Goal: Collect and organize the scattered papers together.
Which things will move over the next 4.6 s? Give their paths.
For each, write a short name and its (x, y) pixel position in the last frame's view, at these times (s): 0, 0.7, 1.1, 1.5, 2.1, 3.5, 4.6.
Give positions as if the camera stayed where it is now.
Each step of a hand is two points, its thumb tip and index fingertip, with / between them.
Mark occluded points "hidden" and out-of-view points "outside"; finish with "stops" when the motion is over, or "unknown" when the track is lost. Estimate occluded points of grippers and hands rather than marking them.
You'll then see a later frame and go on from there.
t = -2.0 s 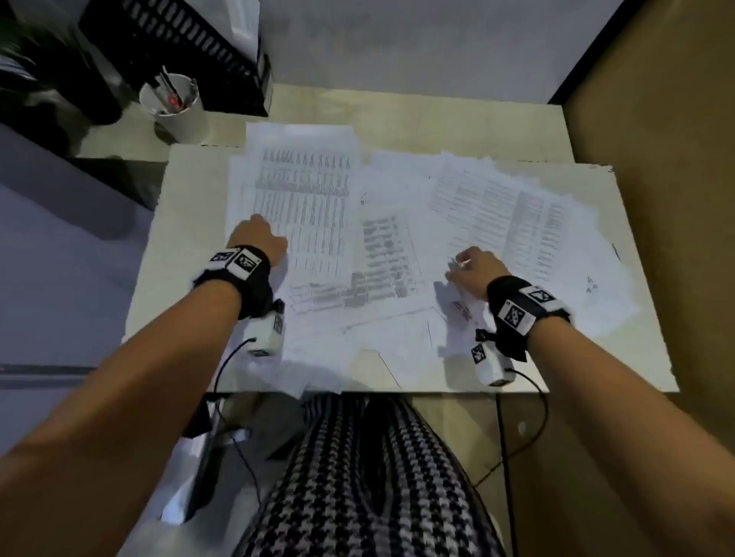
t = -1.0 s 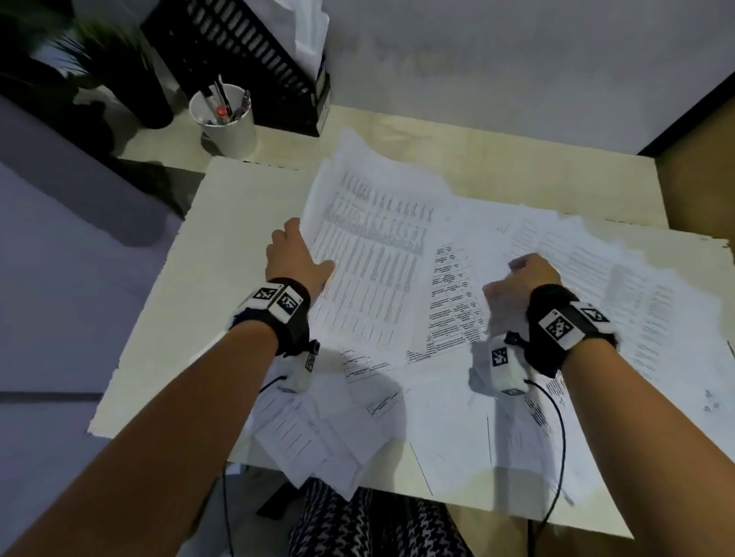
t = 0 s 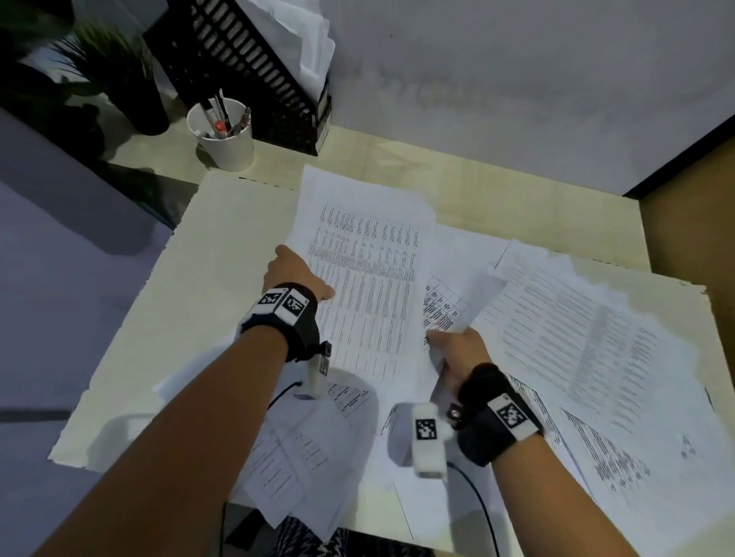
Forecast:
stack of printed papers: (362, 281) (394, 325) (464, 336) (470, 357) (427, 344) (384, 270) (472, 224)
bunch of printed sheets: (574, 350) (574, 350) (574, 350) (574, 350) (574, 350) (524, 346) (555, 406)
left hand: (331, 294)/(283, 259) (329, 294)/(336, 298) (353, 304)/(311, 288) (360, 326)/(344, 316) (382, 301)/(371, 303) (339, 233)/(354, 224) (424, 180)/(438, 129)
right hand: (422, 341)/(425, 338) (444, 263)/(445, 285) (519, 320)/(527, 310) (543, 337)/(546, 353) (469, 332)/(488, 327) (468, 368)/(509, 320) (571, 409)/(620, 428)

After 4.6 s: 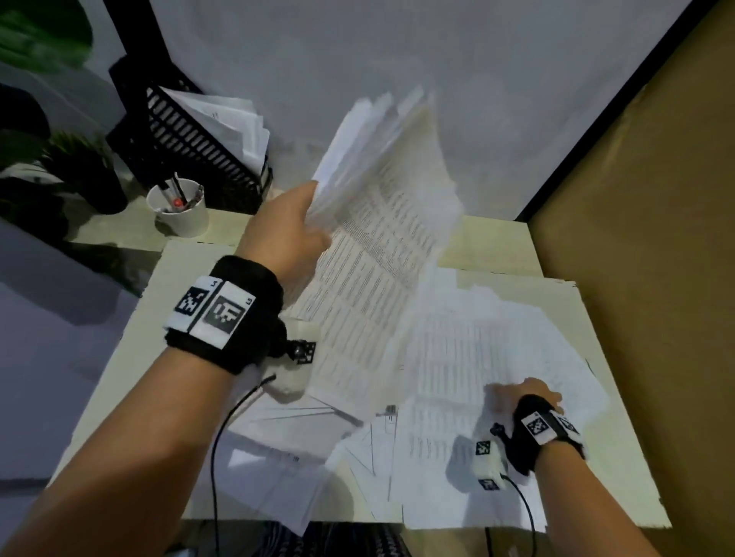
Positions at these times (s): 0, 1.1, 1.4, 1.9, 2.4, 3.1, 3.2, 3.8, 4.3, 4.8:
stack of printed papers: (365, 258) (329, 364) (332, 371) (336, 371) (350, 370) (335, 365) stops
bunch of printed sheets: (465, 385) (476, 357) (480, 263) (384, 358) (348, 361) hidden hidden hidden hidden hidden
bunch of printed sheets: hidden hidden hidden (480, 369) (480, 369) (467, 368) (460, 370) (451, 378) (459, 388) (469, 360)
left hand: (328, 235)/(334, 202) (276, 361)/(275, 342) (292, 353)/(275, 329) (281, 317)/(276, 328) (282, 336)/(284, 331) (294, 342)/(294, 327) (295, 343)/(294, 326) (296, 348)/(296, 325) stops
right hand: (485, 389)/(524, 398) (537, 329)/(526, 324) (569, 263)/(558, 240) (444, 358)/(446, 355) (412, 344)/(415, 335) (437, 348)/(464, 329) (461, 359)/(517, 350) (477, 367)/(492, 338) (468, 373)/(540, 367) (510, 341)/(517, 338)

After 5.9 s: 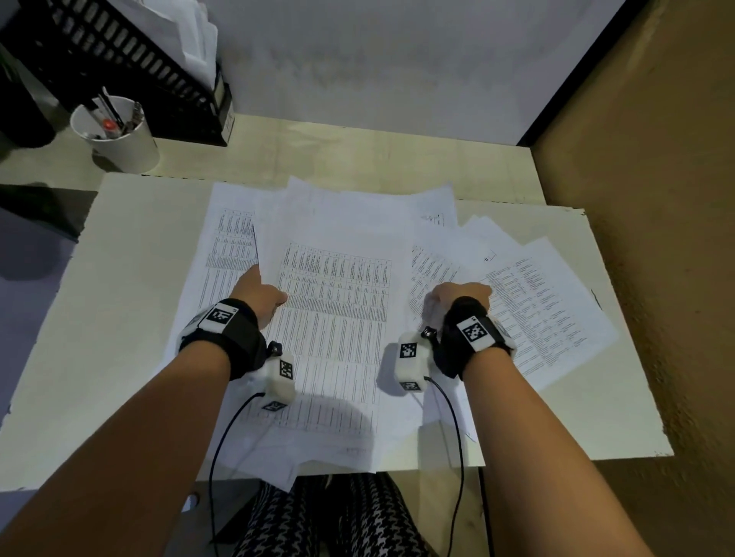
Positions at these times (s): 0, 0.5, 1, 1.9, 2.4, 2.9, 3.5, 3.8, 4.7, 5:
stack of printed papers: (331, 322) (341, 318) (348, 319) (352, 322) (328, 325) (356, 327) (357, 322) (357, 322) (351, 325) (345, 347)
bunch of printed sheets: (442, 276) (487, 286) (494, 305) (533, 193) (389, 299) hidden hidden hidden hidden hidden
sheets with dark printed table: hidden hidden hidden (544, 286) (544, 286) (544, 286) (500, 299) (498, 297) (577, 146) (455, 234)
left hand: (282, 297)/(279, 280) (291, 299)/(295, 275) (299, 296)/(297, 279) (323, 272)/(295, 270) (284, 240)/(300, 258) (310, 296)/(299, 279) (309, 293)/(298, 282) (308, 293)/(295, 278) (311, 258)/(302, 284) (293, 255)/(297, 272)
right hand: (437, 292)/(461, 290) (533, 291)/(526, 296) (553, 327)/(573, 345) (647, 140)/(615, 123) (448, 233)/(458, 223) (436, 286)/(430, 289) (508, 310)/(570, 322) (478, 306)/(500, 316) (642, 152)/(635, 112) (473, 235)/(470, 221)

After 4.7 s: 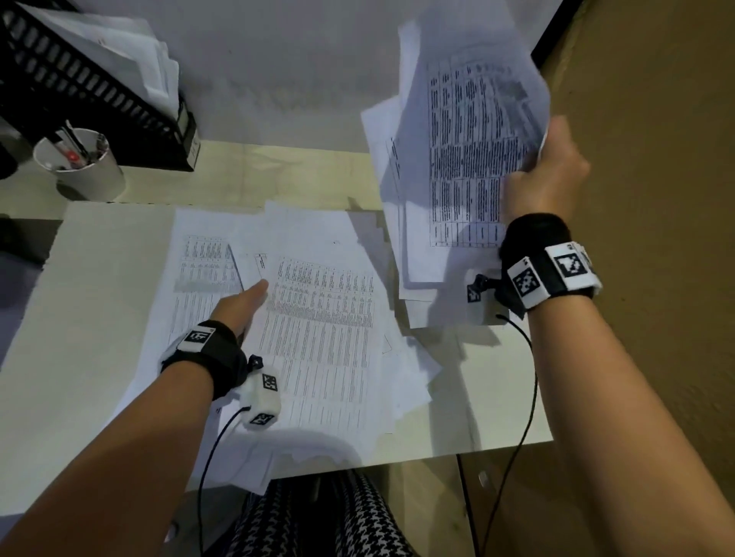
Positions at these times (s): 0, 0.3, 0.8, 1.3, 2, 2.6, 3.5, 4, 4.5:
stack of printed papers: (316, 333) (311, 353) (284, 299) (214, 311) (241, 303) (278, 306) (276, 305) (281, 310) (272, 319)
sheets with dark printed table: (465, 167) (362, 240) hidden hidden hidden hidden hidden hidden hidden
bunch of printed sheets: hidden hidden hidden (335, 341) (341, 297) (415, 279) (343, 93) (295, 295) hidden
left hand: (273, 272)/(269, 298) (256, 270)/(262, 286) (233, 306)/(224, 281) (158, 325)/(146, 297) (187, 318)/(179, 291) (227, 310)/(220, 289) (178, 252)/(228, 273) (242, 304)/(205, 302) (233, 299)/(215, 301)
right hand: (540, 166)/(532, 135) (419, 243)/(417, 231) (374, 287)/(395, 279) (327, 325)/(362, 309) (373, 274)/(377, 278) (478, 191)/(478, 187) outside (337, 220)/(348, 228) (304, 271)/(316, 275)

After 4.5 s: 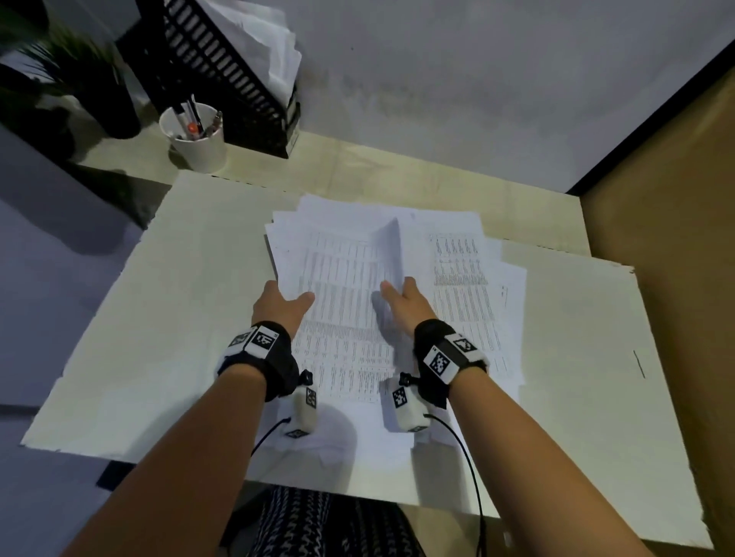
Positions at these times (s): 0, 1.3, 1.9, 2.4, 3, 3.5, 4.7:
stack of printed papers: (342, 322) (348, 320) (351, 320) (361, 318) (348, 312) (350, 313) (360, 300)
bunch of printed sheets: (465, 299) (474, 312) (549, 209) (378, 309) hidden hidden hidden
sheets with dark printed table: hidden hidden hidden (471, 288) (460, 294) (497, 240) hidden
left hand: (309, 293)/(289, 291) (305, 299)/(289, 297) (315, 282)/(290, 293) (309, 279)/(299, 289) (302, 316)/(284, 302) (308, 310)/(286, 300) (319, 296)/(316, 274)
right hand: (387, 280)/(394, 286) (495, 325)/(503, 323) (610, 214)/(597, 202) (430, 301)/(441, 261) (463, 313)/(510, 316) (542, 266)/(542, 264) (404, 300)/(453, 280)

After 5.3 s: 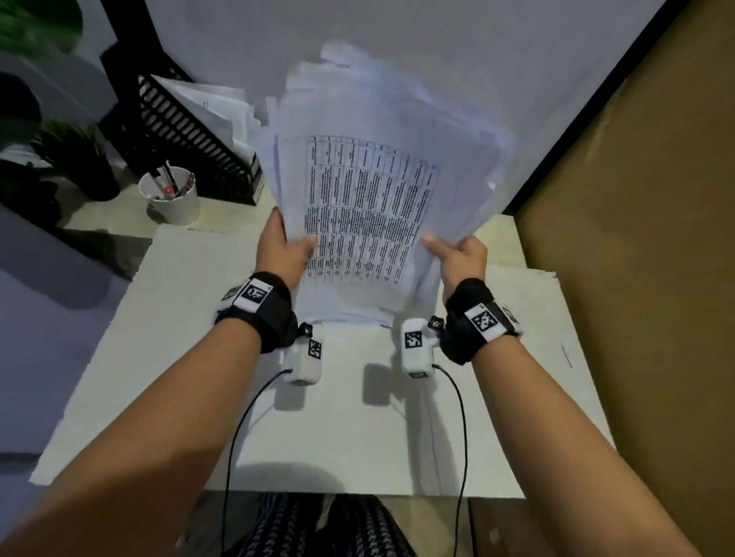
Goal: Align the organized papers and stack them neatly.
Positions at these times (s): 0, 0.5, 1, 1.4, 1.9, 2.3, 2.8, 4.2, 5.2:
stack of printed papers: (367, 201) (371, 237) (360, 236) (368, 235) (371, 244) (368, 260) (352, 281) (385, 272) (367, 299)
left hand: (315, 240)/(307, 212) (325, 233)/(300, 202) (274, 195)/(277, 194) (313, 187)/(274, 144) (333, 227)/(315, 212) (326, 249)/(310, 226) (324, 274)/(315, 247) (289, 281)/(281, 275) (268, 292)/(264, 297)
right hand: (420, 243)/(431, 229) (426, 239)/(460, 221) (454, 226)/(457, 203) (454, 245)/(465, 209) (424, 251)/(453, 219) (428, 266)/(440, 243) (405, 207)/(441, 109) (483, 260)/(483, 240) (452, 332)/(455, 319)

